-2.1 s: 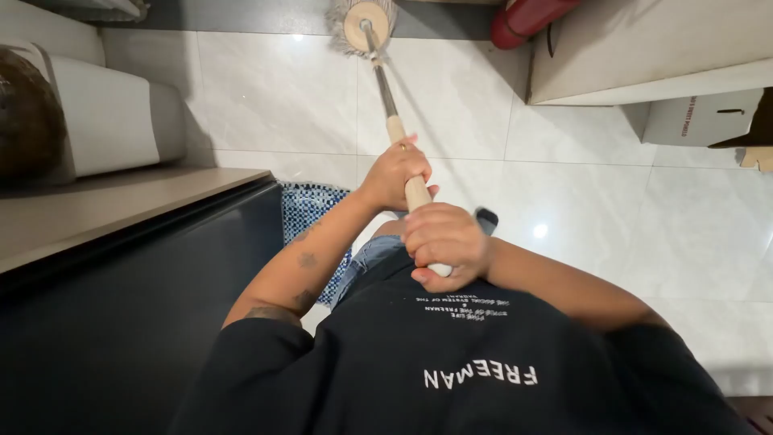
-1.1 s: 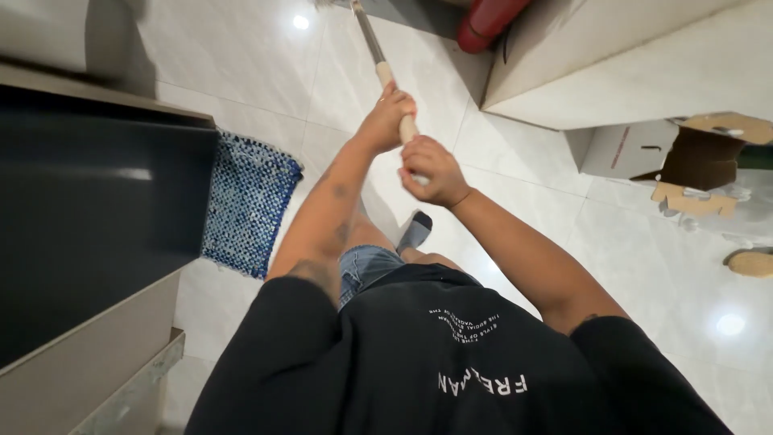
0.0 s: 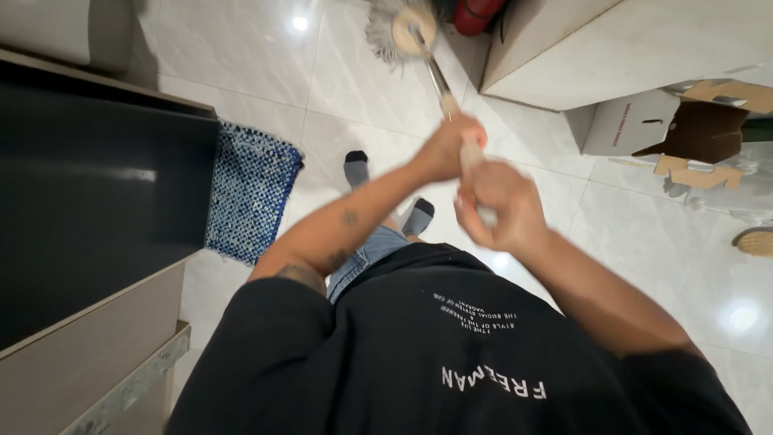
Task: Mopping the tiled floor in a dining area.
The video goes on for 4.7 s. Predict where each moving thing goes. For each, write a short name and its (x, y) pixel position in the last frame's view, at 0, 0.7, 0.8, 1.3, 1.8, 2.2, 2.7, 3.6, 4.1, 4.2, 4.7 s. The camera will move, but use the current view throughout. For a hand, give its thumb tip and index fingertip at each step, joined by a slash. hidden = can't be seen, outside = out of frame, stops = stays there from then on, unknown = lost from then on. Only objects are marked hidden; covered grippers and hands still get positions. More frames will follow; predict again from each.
spin mop with beige and metal handle: (446, 97) (492, 142) (492, 139) (511, 145) (418, 76) (377, 46) outside outside (224, 47) (200, 47) (279, 64)
left hand: (484, 159)/(475, 151) (519, 208)/(520, 203) (523, 200)/(518, 196) (557, 204)/(559, 191) (475, 110)/(471, 92) (439, 122)/(441, 91) (357, 3)/outside outside (314, 63)/(307, 51) (289, 48)/(284, 47) (372, 56)/(375, 50)
right hand: (463, 197)/(469, 206) (530, 261)/(533, 271) (531, 253)/(534, 263) (614, 273)/(598, 245) (521, 151)/(504, 137) (450, 135)/(442, 98) (373, 22)/outside (238, 14)/outside (337, 75)/(305, 44) (309, 70)/(268, 40) (411, 62)/(361, 41)

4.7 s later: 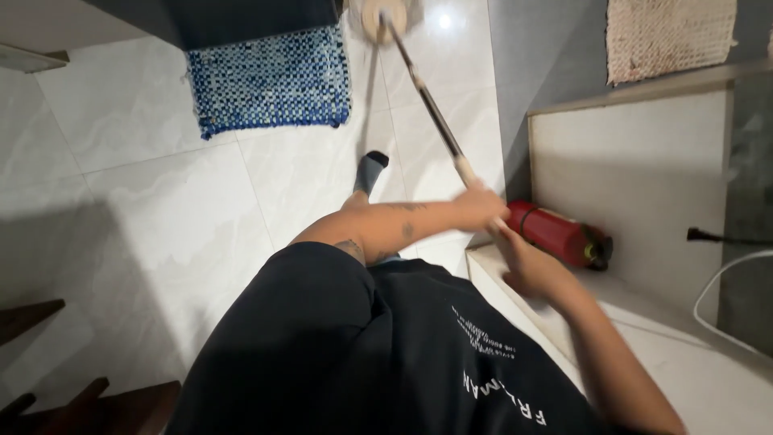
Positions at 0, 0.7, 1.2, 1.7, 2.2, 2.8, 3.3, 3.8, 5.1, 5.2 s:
spin mop with beige and metal handle: (451, 143) (456, 223) (439, 191) (448, 179) (448, 221) (424, 299) (381, 362) (388, 379) (424, 408) (418, 385)
left hand: (488, 221)/(492, 220) (495, 279)/(496, 280) (454, 242)/(464, 239) (458, 222)/(466, 204) (463, 273)/(459, 268) (434, 346)/(448, 328) (394, 386)/(404, 353) (387, 390)/(403, 362) (428, 407)/(437, 399) (418, 386)/(420, 375)
right hand: (505, 279)/(502, 225) (498, 345)/(496, 298) (470, 307)/(469, 263) (448, 278)/(445, 249) (441, 329)/(437, 311) (420, 418)/(418, 396) outside outside outside outside

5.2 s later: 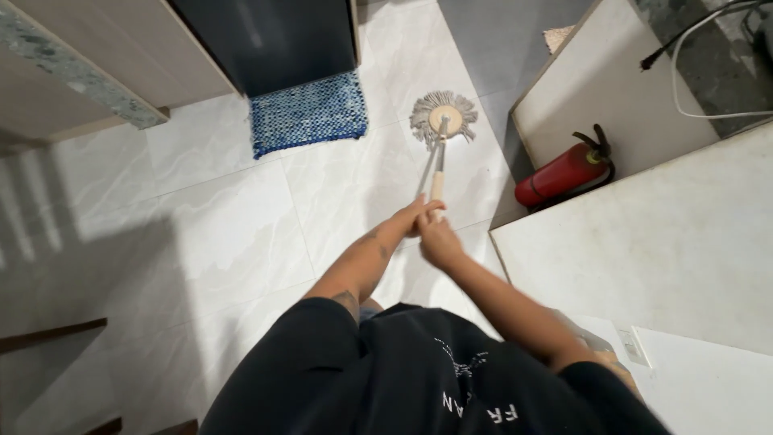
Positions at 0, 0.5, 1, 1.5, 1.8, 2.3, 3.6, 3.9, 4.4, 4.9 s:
spin mop with beige and metal handle: (438, 172) (482, 197) (497, 199) (492, 185) (521, 255) (514, 202) (440, 157) (437, 129) (410, 49) (420, 117)
left hand: (443, 202)/(444, 200) (489, 226)/(510, 245) (522, 272)/(525, 256) (502, 244)/(510, 230) (541, 372)/(555, 335) (500, 273)/(516, 241) (461, 207)/(467, 193) (461, 193)/(467, 179) (430, 87)/(434, 77) (447, 166)/(448, 162)
right hand: (429, 236)/(422, 217) (480, 264)/(485, 258) (510, 286)/(501, 273) (491, 254)/(492, 228) (544, 367)/(548, 323) (507, 290)/(523, 262) (465, 224)/(459, 205) (459, 208)/(457, 180) (423, 96)/(428, 83) (447, 195)/(452, 168)

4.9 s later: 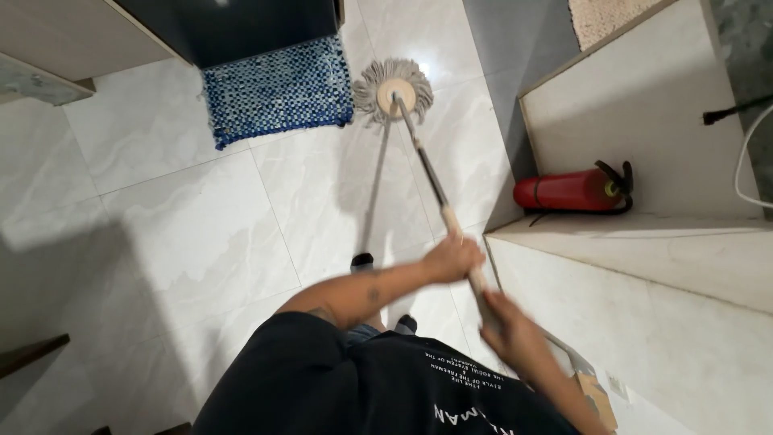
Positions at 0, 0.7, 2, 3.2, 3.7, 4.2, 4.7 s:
spin mop with beige and metal handle: (441, 197) (476, 325) (412, 384) (208, 358) (114, 259) (105, 298) (140, 259)
left hand: (471, 263)/(473, 258) (510, 387)/(518, 371) (463, 388)/(460, 371) (286, 362)/(282, 356) (209, 280)/(192, 258) (200, 312)/(194, 302) (240, 271)/(218, 247)
right hand: (479, 328)/(484, 287) outside/(530, 416) outside/(491, 431) outside/(283, 413) (195, 303)/(181, 290) (195, 377)/(176, 357) (221, 344)/(203, 321)

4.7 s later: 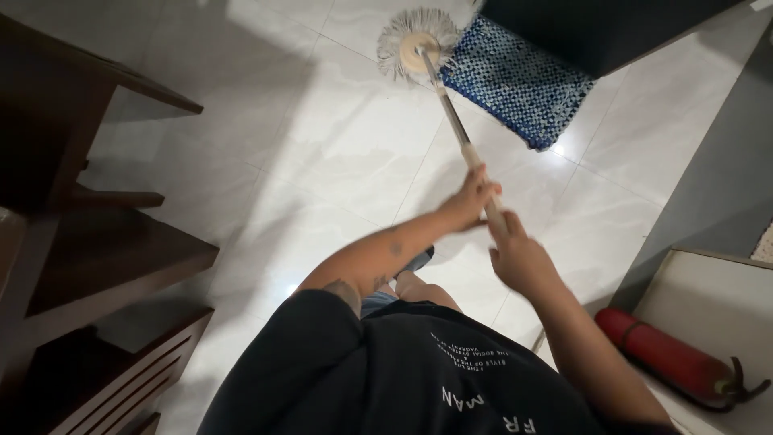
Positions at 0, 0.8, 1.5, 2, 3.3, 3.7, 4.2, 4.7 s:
spin mop with beige and metal handle: (463, 140) (412, 59) outside outside outside outside outside outside
left hand: (491, 208)/(494, 178) (454, 108)/(453, 110) outside (351, 19)/(347, 11) outside outside outside outside
right hand: (495, 254)/(490, 227) (462, 150)/(454, 118) outside (325, 22)/outside outside outside outside outside

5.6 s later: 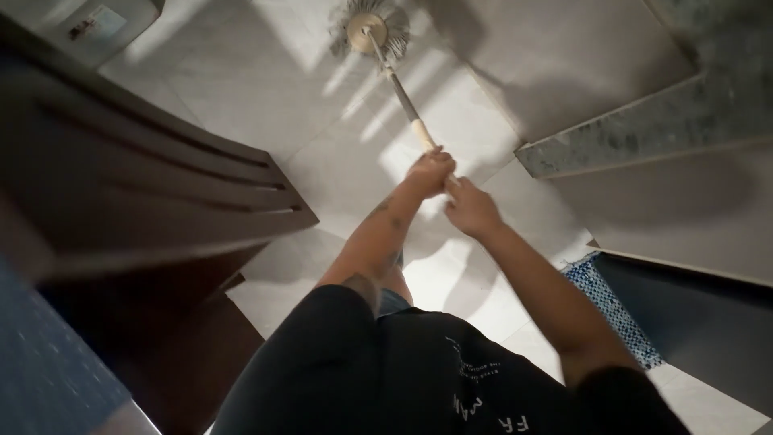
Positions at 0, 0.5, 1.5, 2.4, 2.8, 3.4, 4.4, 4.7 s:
spin mop with beige and metal handle: (413, 117) (461, 352) (494, 381) outside outside outside outside outside
left hand: (451, 180)/(450, 173) (527, 428)/(520, 409) outside/(518, 433) outside outside outside outside outside
right hand: (448, 204)/(446, 183) outside outside outside outside outside outside outside

